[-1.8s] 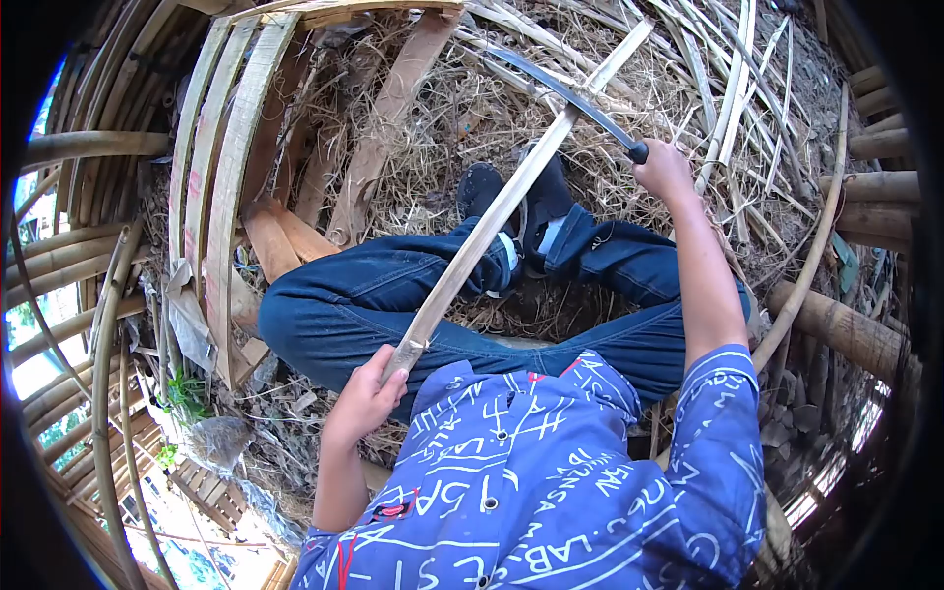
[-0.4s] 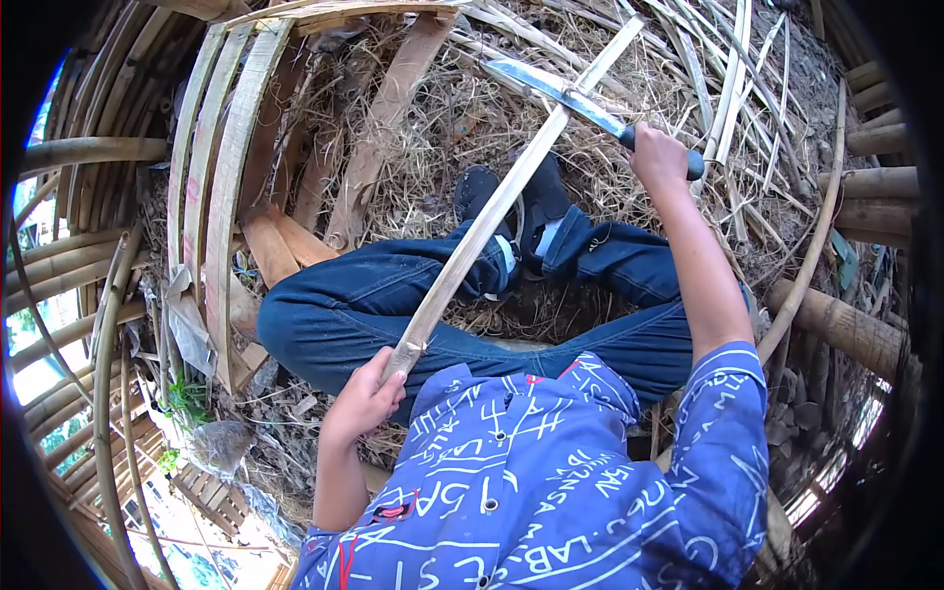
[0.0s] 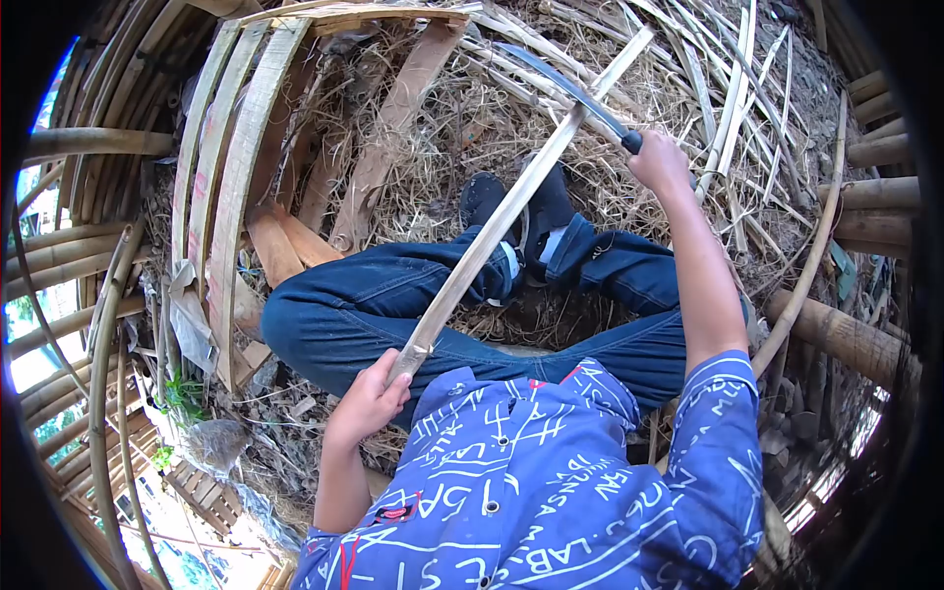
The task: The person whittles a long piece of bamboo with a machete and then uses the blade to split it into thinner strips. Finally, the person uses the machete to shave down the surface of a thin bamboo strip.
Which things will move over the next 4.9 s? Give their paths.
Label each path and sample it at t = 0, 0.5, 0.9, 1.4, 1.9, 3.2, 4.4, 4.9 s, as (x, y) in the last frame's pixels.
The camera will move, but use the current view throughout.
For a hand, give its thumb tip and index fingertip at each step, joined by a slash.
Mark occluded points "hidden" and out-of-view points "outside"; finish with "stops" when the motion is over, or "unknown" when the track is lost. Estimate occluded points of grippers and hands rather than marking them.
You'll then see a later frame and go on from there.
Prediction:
machete with dark handle: (588, 103) (656, 90) (617, 145) (422, 278) (425, 293) (540, 199) (538, 172) (544, 166)
left hand: (408, 373)/(412, 362) (409, 374)/(414, 364) (413, 373)/(417, 368) (461, 379)/(454, 353) (447, 366)/(454, 336) (437, 373)/(449, 344) (434, 372)/(447, 348) (431, 385)/(441, 358)
right hand: (637, 151)/(642, 142) (677, 150)/(687, 145) (611, 204)/(617, 213) (491, 343)/(516, 325) (489, 345)/(522, 319) (587, 261)/(617, 252) (587, 235)/(617, 230) (595, 216)/(627, 210)

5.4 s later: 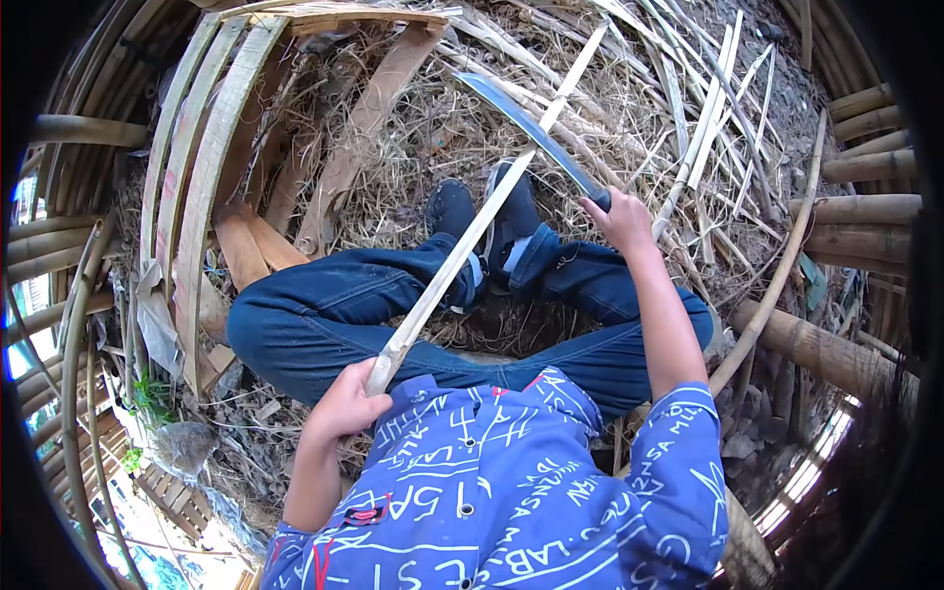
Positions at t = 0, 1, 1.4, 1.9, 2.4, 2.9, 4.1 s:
machete with dark handle: (546, 143) (565, 127) (560, 118) (579, 103) (568, 120) (601, 104) (500, 143)
long flat bamboo strip: (488, 211) (478, 216) (477, 214) (475, 213) (480, 205) (482, 203) (458, 194)
left hand: (391, 396)/(400, 368) (369, 408)/(372, 390) (369, 405)/(381, 374) (367, 408)/(366, 392) (369, 405)/(377, 382) (370, 406)/(376, 386) (369, 352)/(364, 334)
right hand: (579, 196)/(606, 201) (593, 176)/(623, 177) (593, 170)/(613, 179) (605, 155)/(634, 159) (599, 169)/(623, 176) (619, 165)/(641, 177) (514, 259)/(523, 267)

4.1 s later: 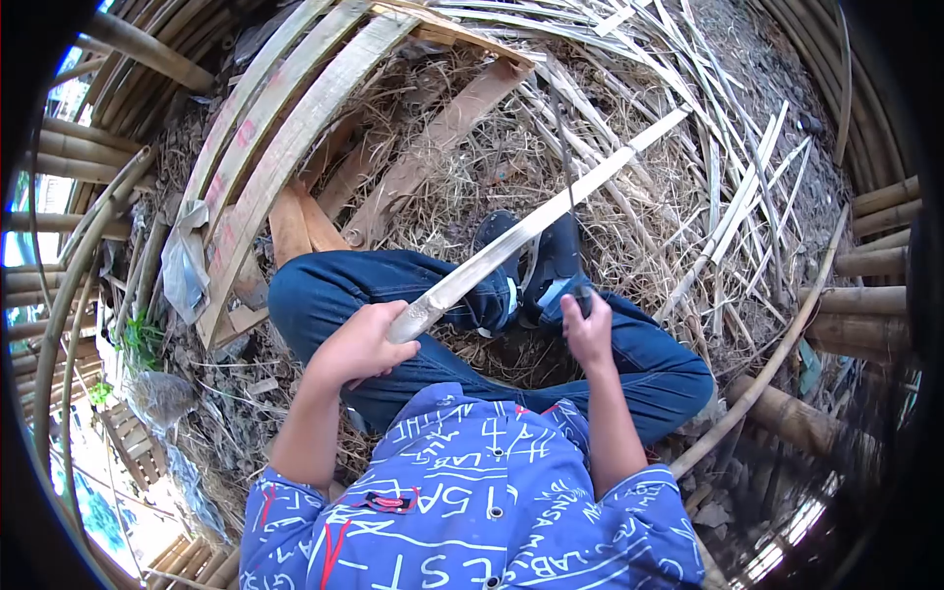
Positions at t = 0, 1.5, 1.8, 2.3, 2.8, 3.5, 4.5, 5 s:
machete with dark handle: (569, 189) (559, 221) (553, 226) (545, 249) (488, 216) (609, 176) (553, 185) (621, 159)
long flat bamboo strip: (534, 223) (567, 204) (565, 201) (585, 190) (587, 192) (582, 195) (581, 200) (569, 215)
left hand: (419, 345)/(415, 328) (487, 298)/(503, 279) (473, 301)/(494, 280) (487, 306)/(495, 295) (480, 300)/(483, 291) (460, 300)/(465, 290) (460, 295)/(448, 285) (439, 315)/(429, 302)
right hand: (561, 292)/(564, 302) (577, 296)/(544, 329) (579, 300)/(548, 339) (541, 294)/(548, 307) (527, 296)/(557, 285) (618, 251)/(641, 262) (585, 258)/(616, 264) (643, 225)/(662, 241)

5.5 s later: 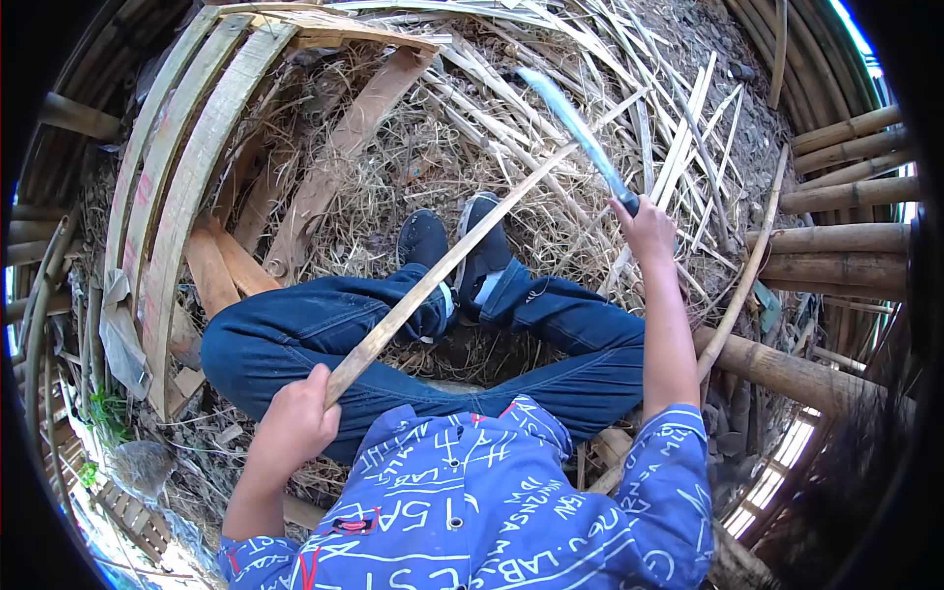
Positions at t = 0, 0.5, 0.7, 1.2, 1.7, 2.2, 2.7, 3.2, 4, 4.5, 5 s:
machete with dark handle: (588, 145) (576, 161) (524, 165) (519, 149) (359, 262) (382, 265) (384, 271) (399, 262) (392, 260) (524, 174) (406, 254)
long flat bamboo strip: (474, 237) (463, 237) (462, 236) (451, 254) (481, 214) (491, 210) (490, 217) (483, 215) (487, 209) (487, 220) (488, 210)
left hand: (331, 400)/(321, 385) (328, 405)/(310, 401) (332, 404)/(310, 403) (337, 412)/(317, 407) (365, 366)/(353, 352) (390, 341)/(379, 314) (390, 346)/(379, 321) (381, 348)/(372, 328) (385, 340)/(372, 323) (381, 353)/(369, 335) (381, 348)/(369, 333)
right hand: (613, 195)/(639, 210) (590, 232)/(600, 242) (555, 235)/(575, 240) (544, 233)/(561, 241) (433, 356)/(466, 336) (441, 332)/(480, 315) (450, 334)/(488, 313) (468, 327)/(504, 311) (449, 323)/(485, 308) (551, 243)/(581, 250) (468, 311)/(504, 298)

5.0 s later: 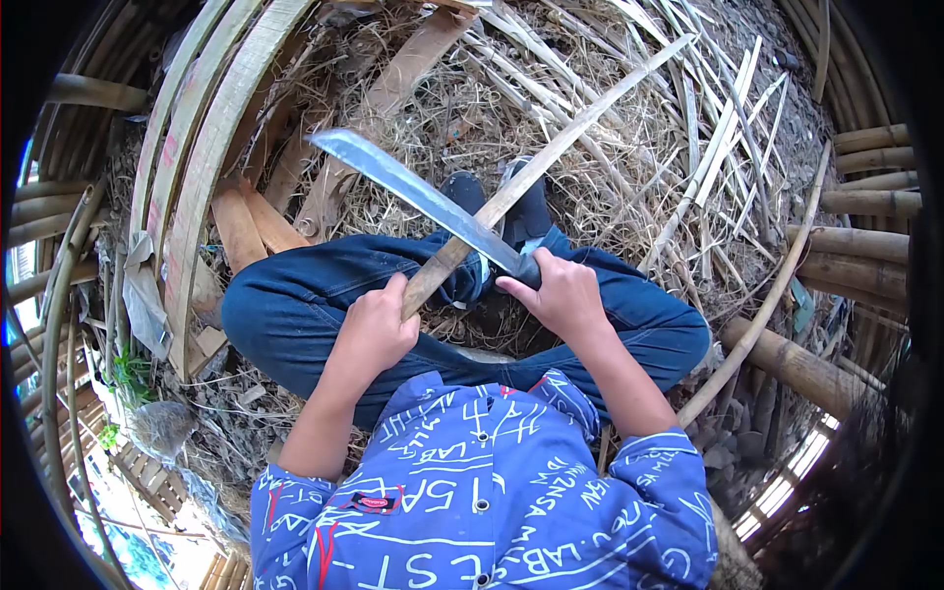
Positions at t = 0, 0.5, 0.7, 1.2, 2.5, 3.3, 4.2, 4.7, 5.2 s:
machete with dark handle: (443, 212) (458, 190) (458, 190) (615, 112) (596, 93) (415, 251) (631, 121) (425, 253) (464, 216)
long flat bamboo strip: (531, 171) (531, 175) (531, 176) (532, 171) (539, 180) (540, 178) (541, 190) stops
left hand: (410, 310)/(399, 294) (410, 312)/(399, 294) (411, 313)/(399, 293) (411, 314)/(399, 294) (401, 333)/(392, 318) (421, 322)/(404, 311) (418, 335)/(401, 320) stops
right hand: (505, 276)/(543, 265) (521, 255)/(562, 241) (524, 254)/(561, 237) (632, 179)/(649, 196) (618, 150)/(642, 164) (485, 322)/(516, 298) (645, 182)/(661, 196) (487, 320)/(523, 304) (520, 287)/(559, 273)

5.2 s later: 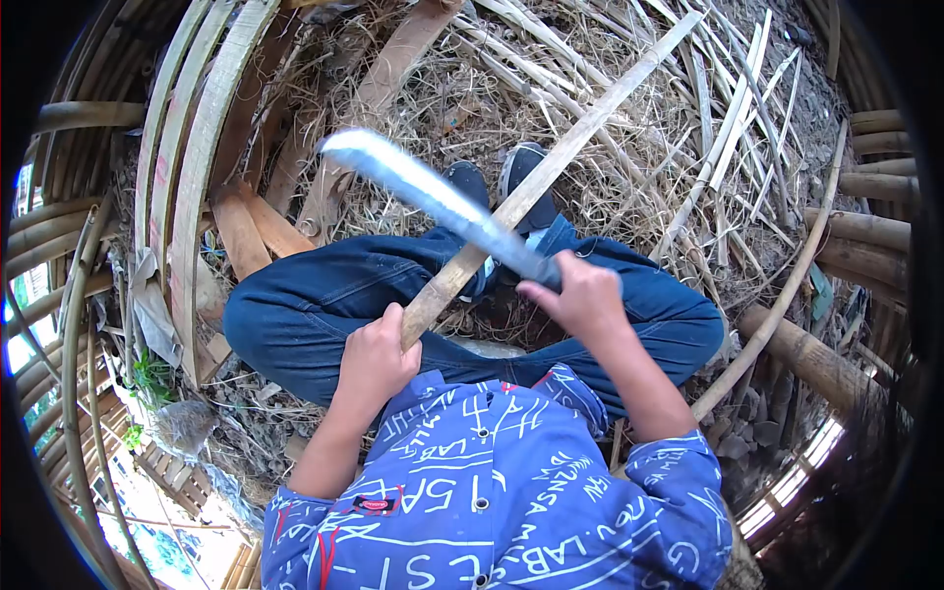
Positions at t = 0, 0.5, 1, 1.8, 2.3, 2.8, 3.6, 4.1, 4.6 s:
machete with dark handle: (457, 214) (635, 96) (425, 246) (475, 184) (601, 116) (439, 202) (399, 274) (511, 157) (557, 125)
long flat bamboo strip: (535, 183) (540, 181) (533, 175) (531, 181) (533, 189) (522, 176) (522, 173) (519, 177) (513, 172)
left hand: (414, 336)/(397, 324) (412, 339)/(396, 327) (406, 336)/(396, 325) (406, 337)/(394, 325) (406, 344)/(393, 329) (403, 331)/(395, 320) (400, 331)/(398, 328) (398, 337)/(391, 333) (393, 339)/(394, 331)
right hand: (518, 286)/(561, 270) (652, 158)/(669, 170) (495, 313)/(535, 293) (544, 253)/(580, 235) (626, 189)/(646, 205) (510, 291)/(543, 273) (474, 327)/(515, 301) (559, 241)/(595, 237) (600, 193)/(633, 193)

